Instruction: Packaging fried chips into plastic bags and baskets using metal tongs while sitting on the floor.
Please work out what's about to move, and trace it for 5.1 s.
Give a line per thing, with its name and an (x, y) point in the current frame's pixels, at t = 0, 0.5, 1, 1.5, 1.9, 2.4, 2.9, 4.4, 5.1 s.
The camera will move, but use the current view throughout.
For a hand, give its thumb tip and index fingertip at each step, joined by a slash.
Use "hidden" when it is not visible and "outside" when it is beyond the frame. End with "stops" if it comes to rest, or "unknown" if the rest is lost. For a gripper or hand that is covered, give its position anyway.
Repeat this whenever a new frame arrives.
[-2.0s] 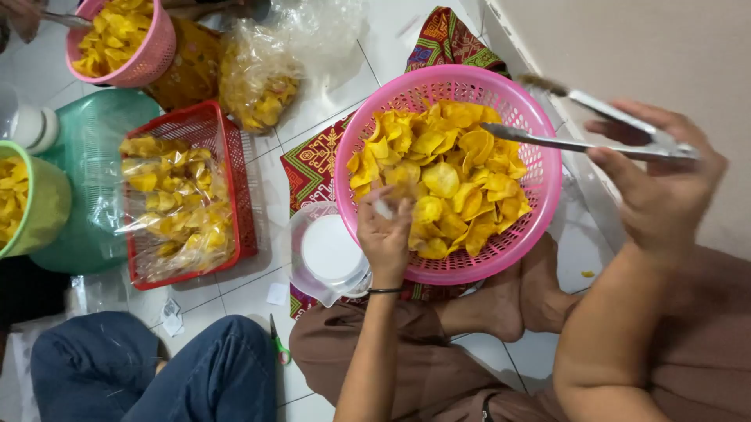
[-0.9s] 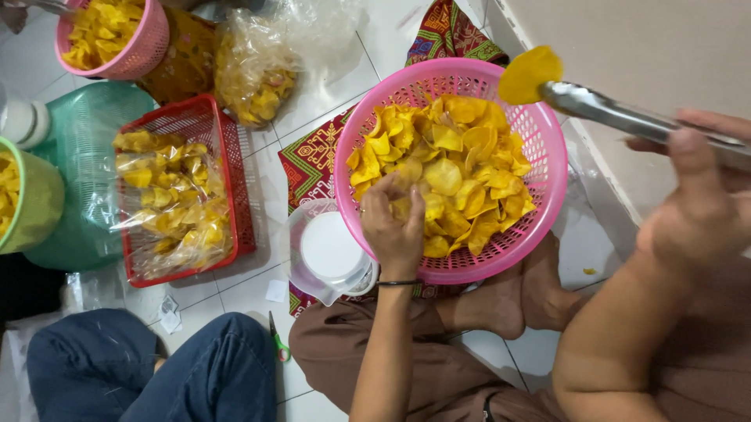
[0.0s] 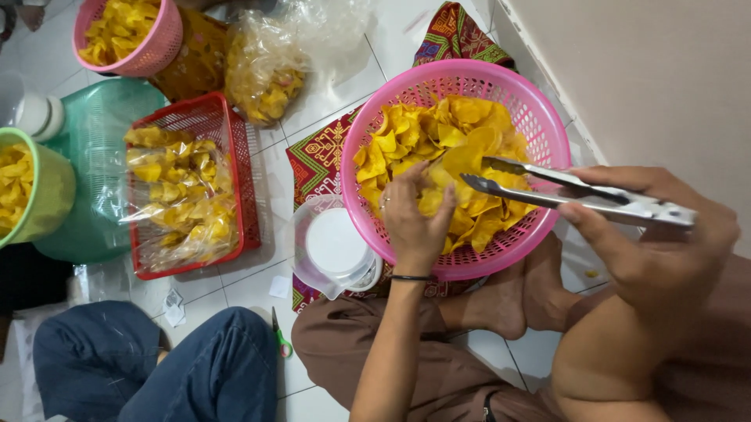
metal tongs: (577, 195) (563, 186) (569, 209) (564, 222) (557, 215) (600, 211) (601, 164) (522, 177) (575, 139)
small clear plastic bag: (444, 178) (474, 180) (482, 194) (485, 199) (489, 189) (480, 189) (396, 174) stops
yellow fried chip: (464, 157) (455, 179) (456, 200) (462, 209) (466, 201) hidden hidden hidden hidden
left hand: (452, 186)/(427, 164) (472, 202)/(443, 164) (500, 224)/(445, 153) (509, 223)/(452, 162) (498, 211)/(464, 168) (460, 208)/(440, 186) (402, 204)/(388, 195) (414, 210)/(392, 192) (413, 210)/(391, 193)
right hand: (565, 213)/(592, 173) (554, 210)/(574, 165) (558, 235)/(574, 193) (550, 246)/(558, 206) (543, 248)/(558, 195) (593, 234)/(623, 200) (597, 195)/(616, 137) (513, 194)/(517, 159) (560, 160)/(586, 114)

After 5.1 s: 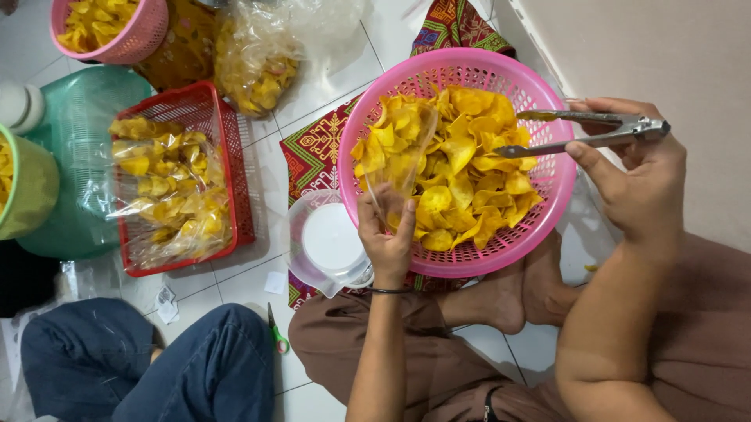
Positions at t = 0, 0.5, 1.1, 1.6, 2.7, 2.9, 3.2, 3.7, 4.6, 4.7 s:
metal tongs: (584, 130) (567, 148) (659, 124) (631, 142) (565, 204) (566, 207) (552, 201) (593, 169) (622, 164) (615, 169)
small clear plastic bag: (399, 166) (420, 182) (432, 187) stops
yellow fried chip: hidden hidden (563, 99) (505, 147) (499, 220) (499, 220) (499, 220) (506, 210) (479, 155) (468, 161)
left hand: (413, 204)/(390, 187) (426, 205)/(402, 183) (438, 208)/(408, 179) (444, 209)/(411, 179) (435, 205)/(403, 178) (435, 206)/(403, 178) (436, 206)/(405, 179) (438, 206)/(406, 179) stops
right hand: (568, 152)/(596, 103) (559, 164)/(561, 137) (747, 146)/(723, 112) (681, 146)/(683, 120) (565, 232)/(538, 185) (574, 239)/(544, 187) (552, 222)/(535, 190) (584, 190)/(590, 159) (647, 189)/(678, 159) (625, 192)/(662, 159)

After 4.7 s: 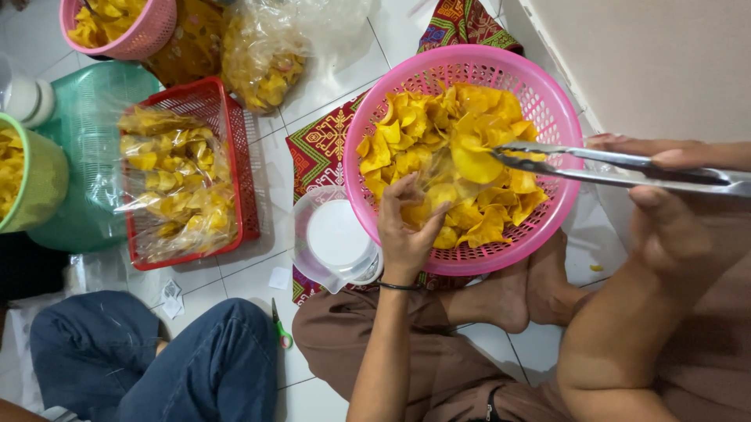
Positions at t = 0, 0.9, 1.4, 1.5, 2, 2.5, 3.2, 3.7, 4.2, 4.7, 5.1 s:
metal tongs: (624, 168) (663, 120) (654, 122) (647, 129) (523, 157) (495, 180) (562, 132) (564, 128) (509, 153) (512, 156) (547, 132)
small clear plastic bag: (440, 185) (371, 174) (409, 193) (426, 195) (409, 189) (406, 188) (406, 182) stops
yellow fried chip: (475, 158) (379, 186) hidden hidden hidden hidden hidden hidden hidden hidden hidden
left hand: (448, 207)/(414, 174) (412, 209)/(396, 163) (437, 207)/(409, 181) (430, 211)/(409, 187) (424, 214)/(410, 224) (422, 219)/(407, 205) (423, 202)/(405, 191) stops
right hand: (635, 192)/(673, 158) (748, 163)/(748, 96) (675, 149)/(726, 99) (635, 148)/(694, 99) (513, 172)/(529, 132) (486, 196)/(491, 159) (542, 147)/(566, 113) (545, 146)/(572, 103) (493, 166)/(500, 136) (497, 176)/(503, 138) (535, 155)/(556, 111)

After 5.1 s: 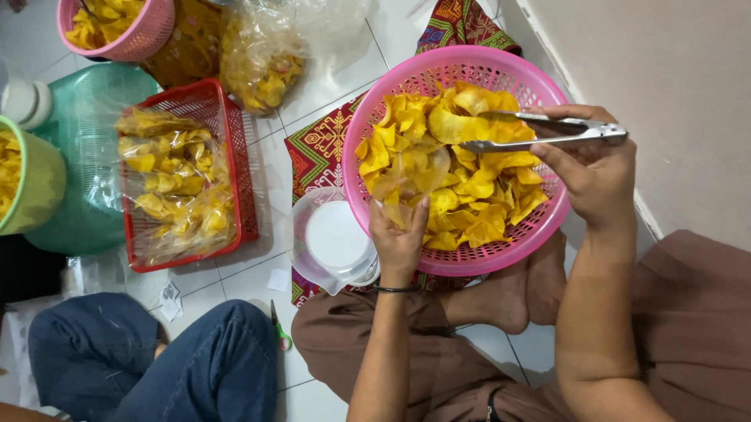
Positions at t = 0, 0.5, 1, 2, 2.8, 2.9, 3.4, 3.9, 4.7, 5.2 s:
metal tongs: (546, 131) (562, 131) (553, 133) (661, 118) (621, 147) (629, 138) (637, 114) (531, 135) (642, 118) (661, 160)
small clear plastic bag: (410, 182) (409, 182) (415, 179) (450, 183) (452, 186) (451, 186) (416, 185) (428, 185) (435, 181) (444, 192)
folded yellow fried chip: hidden hidden hidden (557, 94) (456, 178) (453, 179) hidden hidden hidden hidden
large yellow fried chip: hidden hidden hidden hidden hidden hidden hidden hidden (506, 111) (548, 175)
left hand: (425, 201)/(404, 187) (428, 201)/(406, 180) (429, 201)/(411, 183) (441, 205)/(415, 181) (443, 206)/(417, 183) (443, 207)/(417, 184) (425, 206)/(399, 187) (432, 205)/(407, 188) stops
right hand: (534, 154)/(554, 110) (546, 155)/(569, 107) (536, 147)/(546, 119) (735, 146)/(731, 116) (661, 164)/(680, 132) (671, 160)/(695, 125) (651, 121)/(683, 96) (520, 135)/(535, 120) (683, 123)/(699, 104) (734, 161)/(704, 149)

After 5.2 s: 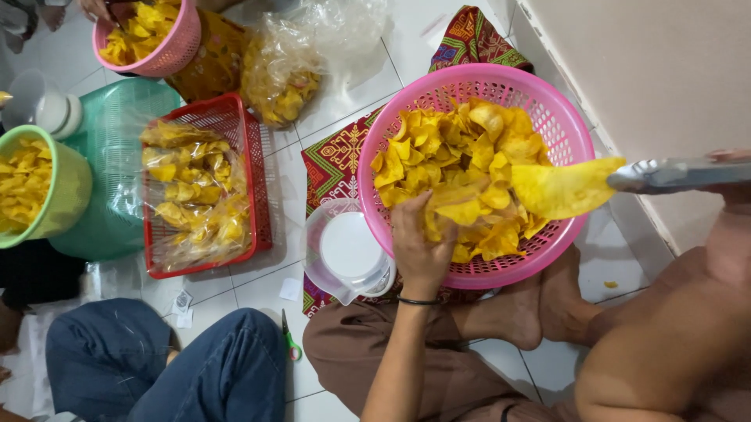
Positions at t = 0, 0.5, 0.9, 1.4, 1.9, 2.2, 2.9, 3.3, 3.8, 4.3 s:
metal tongs: (683, 175) (684, 140) (529, 170) (643, 147) (644, 161) (638, 167) (529, 182) (641, 152) (653, 177) (656, 171)
small clear plastic bag: (461, 202) (437, 196) (432, 195) (446, 193) (457, 198) (461, 198) (405, 201) (443, 193) (468, 197) (466, 194)
large yellow fried chip: (566, 188) (562, 141) hidden hidden hidden hidden hidden hidden hidden hidden
left hand: (448, 219)/(429, 193) (443, 219)/(410, 193) (441, 218)/(408, 193) (437, 227)/(418, 191) (443, 219)/(425, 194) (444, 226)/(424, 192) (434, 218)/(419, 198) (451, 219)/(425, 193) (454, 229)/(433, 191) (461, 226)/(439, 192)
right hand: outside/(729, 165) outside/(729, 129) (520, 188)/(521, 150) (662, 157)/(696, 129) (693, 177)/(696, 141) (675, 186)/(697, 139) (521, 196)/(517, 171) (661, 164)/(687, 136) (735, 194)/(734, 164) outside/(711, 142)

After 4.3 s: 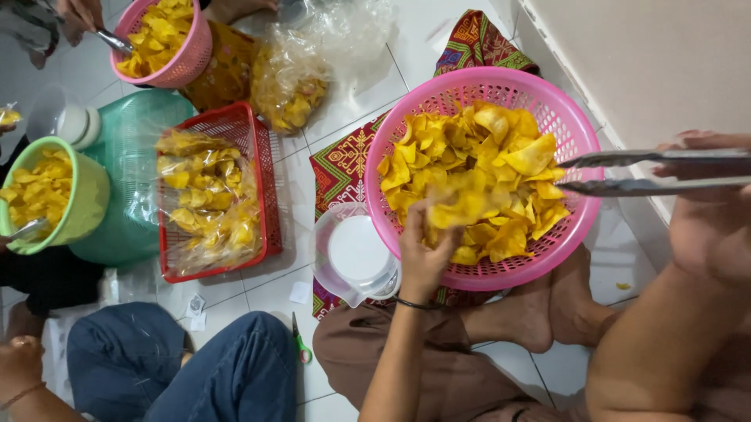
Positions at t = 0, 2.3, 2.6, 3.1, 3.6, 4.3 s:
metal tongs: (657, 172) hidden hidden hidden (672, 139) (518, 183)
small clear plastic bag: (467, 199) (356, 233) stops
left hand: (463, 231)/(441, 197) (419, 320)/(395, 293) (427, 326)/(389, 283) (421, 334)/(389, 297) (425, 334)/(383, 290) (423, 328)/(394, 296)

